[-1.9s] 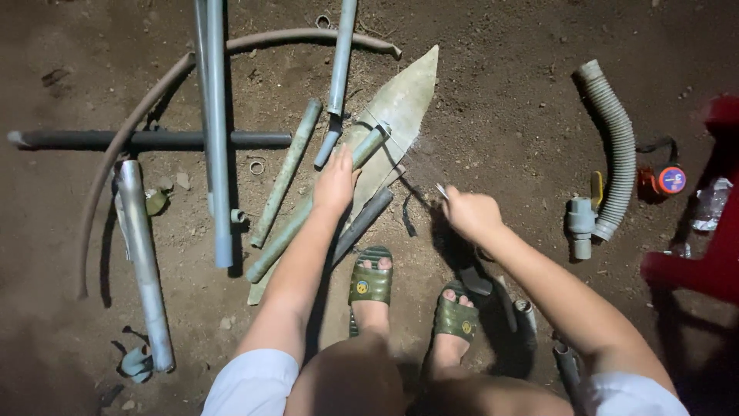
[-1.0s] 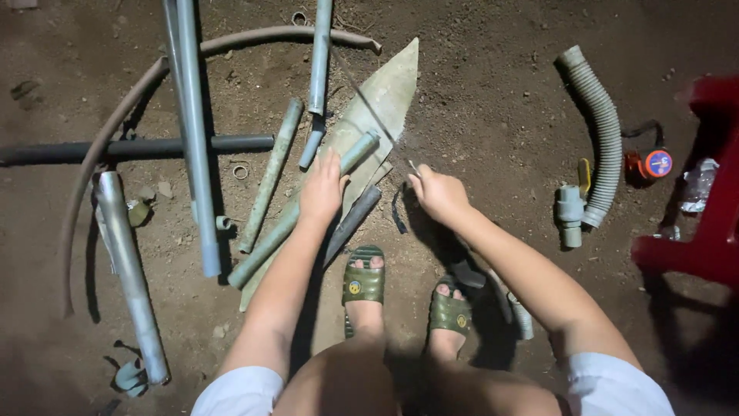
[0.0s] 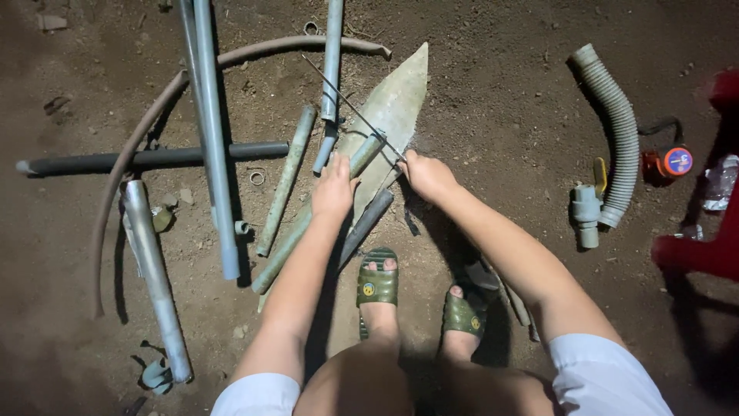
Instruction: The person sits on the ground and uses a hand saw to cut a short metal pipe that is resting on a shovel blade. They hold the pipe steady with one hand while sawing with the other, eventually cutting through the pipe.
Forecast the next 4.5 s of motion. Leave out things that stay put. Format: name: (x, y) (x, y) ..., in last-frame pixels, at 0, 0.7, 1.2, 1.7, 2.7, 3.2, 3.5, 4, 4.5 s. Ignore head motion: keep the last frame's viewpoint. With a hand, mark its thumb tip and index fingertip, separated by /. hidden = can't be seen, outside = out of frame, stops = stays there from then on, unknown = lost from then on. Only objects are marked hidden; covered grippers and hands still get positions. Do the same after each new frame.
hand saw: (361, 117) (369, 129) (360, 107) (355, 113) (404, 158) (411, 159) (375, 132) (399, 152) (399, 151)
right hand: (402, 165)/(414, 166) (411, 176)/(421, 173) (400, 160)/(413, 161) (401, 162)/(412, 160) (443, 198)/(453, 196) (455, 202)/(466, 205) (419, 174)/(428, 172) (441, 197)/(450, 197) (444, 196)/(455, 198)

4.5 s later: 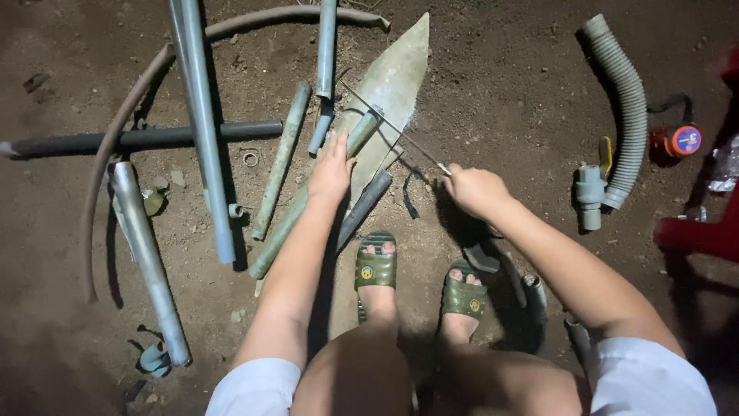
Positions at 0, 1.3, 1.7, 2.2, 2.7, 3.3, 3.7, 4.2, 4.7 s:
hand saw: (402, 134) (418, 151) (377, 112) (414, 148) (426, 159) (418, 153) (388, 123) (410, 146) (428, 165)
right hand: (447, 180)/(458, 182) (458, 196)/(467, 197) (416, 163)/(425, 165) (461, 198)/(470, 197) (469, 209)/(478, 210) (460, 203)/(469, 202) (426, 171)/(435, 171) (447, 189)/(457, 187) (472, 214)/(482, 214)

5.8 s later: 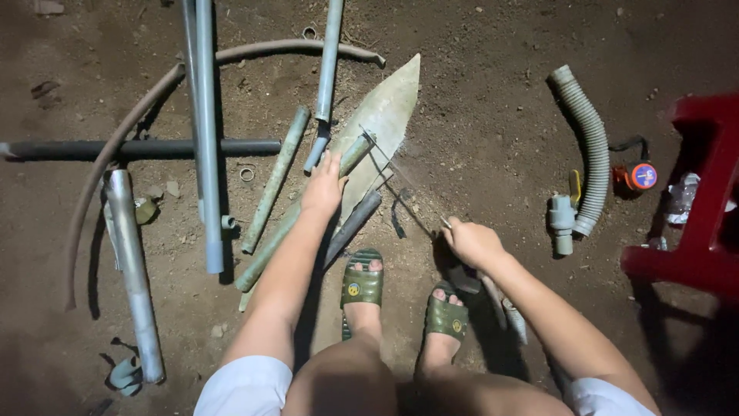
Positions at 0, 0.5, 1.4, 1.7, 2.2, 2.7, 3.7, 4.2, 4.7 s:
hand saw: (410, 183) (372, 140) (378, 144) (404, 172) (404, 174) (379, 147) (409, 185) (381, 134) (362, 132)
right hand: (448, 230)/(456, 233) (409, 181)/(418, 183) (415, 192)/(425, 194) (441, 216)/(451, 219) (436, 219)/(445, 220) (412, 195)/(422, 195) (442, 227)/(452, 229) (417, 186)/(429, 189) (393, 166)/(404, 167)

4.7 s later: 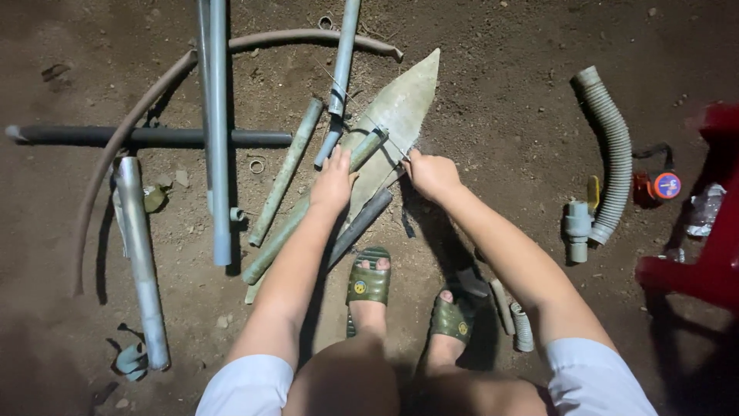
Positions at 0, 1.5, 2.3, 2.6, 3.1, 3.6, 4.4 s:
hand saw: (376, 127) (380, 131) (387, 130) (410, 134) (370, 122) (418, 166) (418, 167)
right hand: (407, 164)/(418, 165) (417, 173)/(425, 174) (422, 176)/(432, 179) (435, 180)/(446, 182) (403, 165)/(414, 166) (456, 211)/(466, 213) (454, 211)/(464, 214)

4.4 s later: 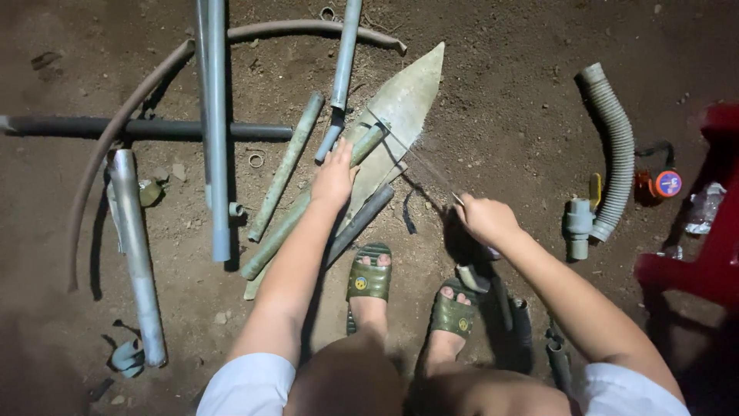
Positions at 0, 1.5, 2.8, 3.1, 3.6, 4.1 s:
hand saw: (421, 163) (420, 173) (418, 169) (419, 169) (413, 160) (381, 129)
right hand: (458, 208)/(468, 211) (449, 221)/(459, 225) (449, 216)/(457, 217) (453, 216)/(463, 218) (446, 207)/(454, 209) (421, 170)/(429, 170)

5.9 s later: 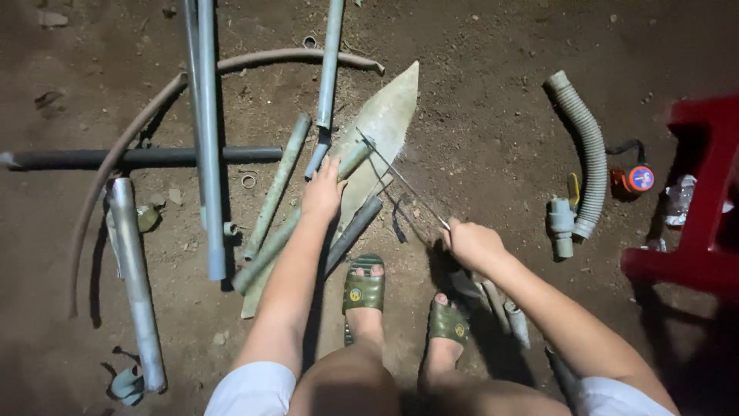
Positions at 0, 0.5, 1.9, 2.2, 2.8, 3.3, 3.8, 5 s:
hand saw: (408, 185) (385, 164) (402, 186) (372, 148) (402, 185) (377, 155) (421, 142) (439, 157)
short gray-green pipe: (304, 215) (304, 217) (304, 213) (303, 213) (303, 211) (300, 204) (301, 204) (302, 188)
left hand: (344, 182)/(337, 158) (344, 183)/(336, 156) (344, 184)/(341, 158) (344, 185)/(340, 158) (345, 185)/(342, 161) (344, 188)/(340, 165) (339, 192)/(327, 170) (266, 169)/(284, 172)
right hand: (445, 233)/(457, 237) (416, 205)/(427, 211) (433, 233)/(443, 238) (403, 195)/(415, 201) (436, 233)/(444, 233) (408, 205)/(418, 211) (432, 200)/(435, 202) (460, 215)/(467, 217)

